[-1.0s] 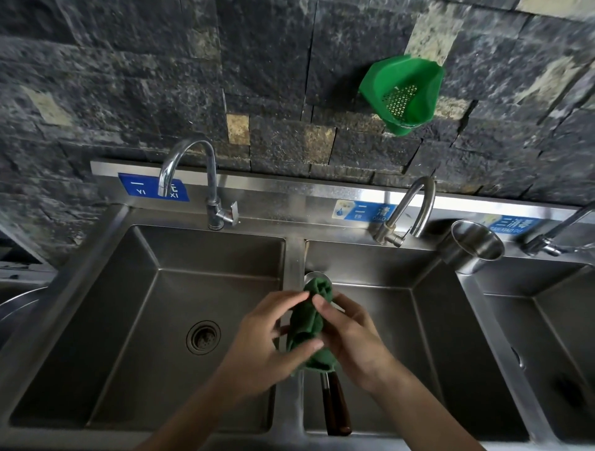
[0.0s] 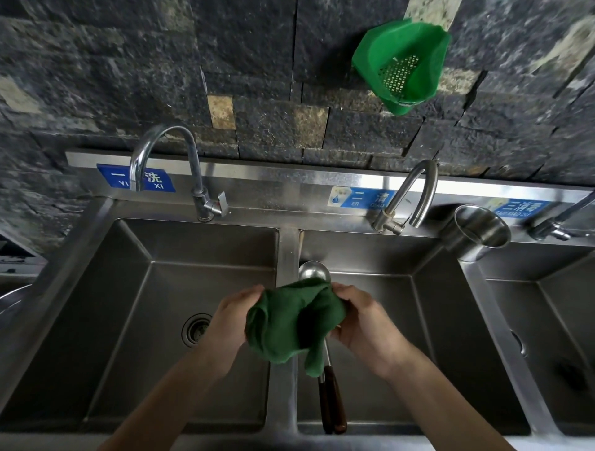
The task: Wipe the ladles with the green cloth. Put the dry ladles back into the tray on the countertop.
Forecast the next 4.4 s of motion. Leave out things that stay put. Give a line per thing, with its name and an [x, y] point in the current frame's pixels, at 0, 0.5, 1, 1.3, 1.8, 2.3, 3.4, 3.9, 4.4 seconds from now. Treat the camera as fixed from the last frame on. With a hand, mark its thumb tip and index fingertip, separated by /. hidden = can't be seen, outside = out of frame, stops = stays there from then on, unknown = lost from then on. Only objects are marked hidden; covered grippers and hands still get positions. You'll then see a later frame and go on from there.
green cloth: [294, 322] [289, 340] [286, 337] [286, 328] [286, 328] [286, 328] [286, 328] hidden hidden
steel ladles with wooden handles: [326, 353] [326, 353] [326, 353] [326, 353] [324, 323] [331, 308] outside hidden hidden
left hand: [263, 287]/[282, 302] [267, 334]/[263, 331] [269, 296]/[277, 310] [269, 288]/[270, 285] [336, 353]/[318, 360] [338, 354]/[340, 357] outside unknown
right hand: [333, 290]/[310, 294] [332, 339]/[323, 332] [306, 296]/[297, 303] [315, 294]/[308, 300] [322, 322]/[319, 327] [318, 315]/[319, 321] outside unknown

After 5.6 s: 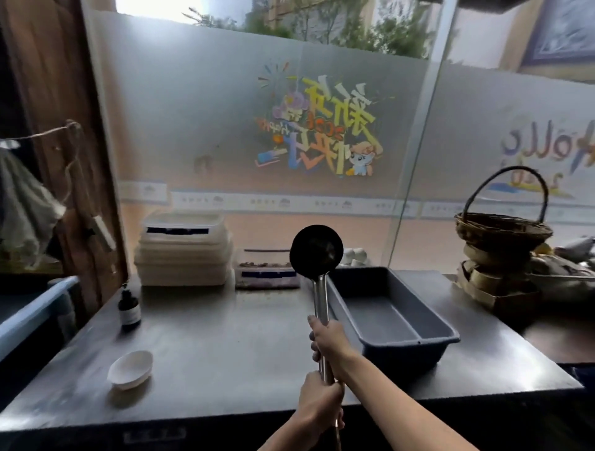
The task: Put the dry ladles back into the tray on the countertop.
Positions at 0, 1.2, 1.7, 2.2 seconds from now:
steel ladles with wooden handles: [323, 321] [365, 297] [362, 304] [359, 299]
right hand: [311, 320]/[315, 330] [362, 305]/[365, 305] [359, 312]/[360, 313] [362, 298]/[369, 302]

